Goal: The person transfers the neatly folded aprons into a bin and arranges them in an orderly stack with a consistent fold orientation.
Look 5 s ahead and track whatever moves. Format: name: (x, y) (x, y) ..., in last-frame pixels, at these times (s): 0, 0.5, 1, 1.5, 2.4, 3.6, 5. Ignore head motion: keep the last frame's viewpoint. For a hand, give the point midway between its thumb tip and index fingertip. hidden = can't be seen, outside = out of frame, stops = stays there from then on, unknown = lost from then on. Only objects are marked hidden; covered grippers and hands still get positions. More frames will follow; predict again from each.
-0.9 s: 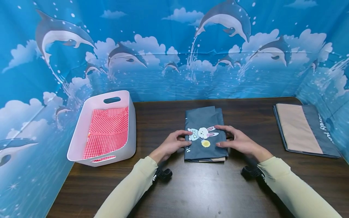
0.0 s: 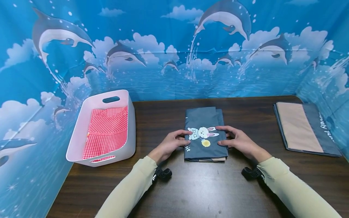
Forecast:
folded gray apron with rabbit print: (205, 134) (204, 133) (203, 131) (206, 129) (204, 130) stops
left hand: (187, 137) (186, 135) (185, 132) (185, 130) stops

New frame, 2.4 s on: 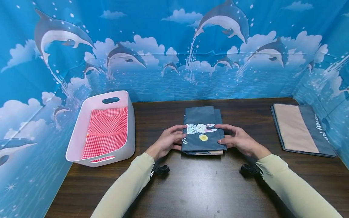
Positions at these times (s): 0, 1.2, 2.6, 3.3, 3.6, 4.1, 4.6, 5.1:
folded gray apron with rabbit print: (203, 130) (203, 130) (202, 128) (200, 122) (199, 119) (198, 113) (195, 108) (192, 109)
left hand: (182, 130) (183, 132) (182, 129) (179, 123) (177, 120) (175, 114) (170, 110) (166, 111)
right hand: (212, 133) (212, 133) (212, 132) (211, 126) (210, 124) (211, 118) (210, 114) (206, 115)

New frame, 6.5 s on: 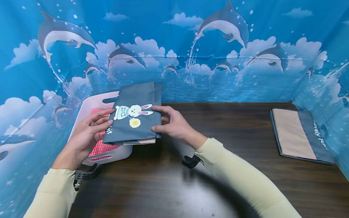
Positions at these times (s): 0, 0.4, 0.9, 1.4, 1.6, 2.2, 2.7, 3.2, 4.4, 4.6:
folded gray apron with rabbit print: (135, 113) (120, 115) (108, 117) (94, 122) (91, 123) (88, 127) (94, 125) stops
left hand: (108, 115) (94, 117) (80, 122) (66, 126) (63, 127) (61, 131) (69, 130) (71, 130) stops
right hand: (147, 118) (134, 118) (121, 120) (108, 124) (105, 126) (100, 130) (105, 128) (107, 128) stops

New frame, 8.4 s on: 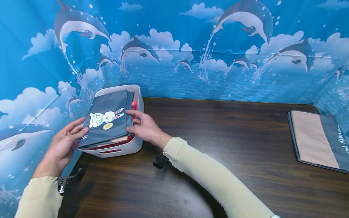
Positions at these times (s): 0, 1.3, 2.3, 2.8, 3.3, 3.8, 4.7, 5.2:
folded gray apron with rabbit print: (107, 118) (107, 118) (120, 125) stops
left hand: (84, 122) (84, 122) (76, 119) (82, 119) (93, 114) (126, 105) (191, 118) (216, 130)
right hand: (121, 120) (122, 120) (121, 122) (128, 122) (139, 117) (168, 115) (223, 114) (253, 117)

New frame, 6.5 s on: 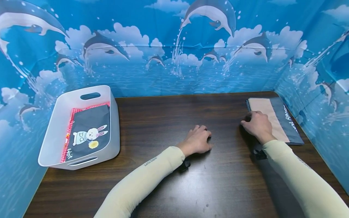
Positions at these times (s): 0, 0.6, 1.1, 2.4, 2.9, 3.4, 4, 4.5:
folded beige and gray apron: (272, 121) (251, 121) (232, 121) (217, 128) (216, 128) (206, 130) (193, 132) (193, 132)
left hand: (209, 141) (206, 139) (198, 132) (193, 127) (192, 126) (186, 126) (175, 124) (174, 127)
right hand: (242, 119) (223, 124) (207, 130) (221, 122) (222, 124) (213, 128) (200, 133) (205, 129)

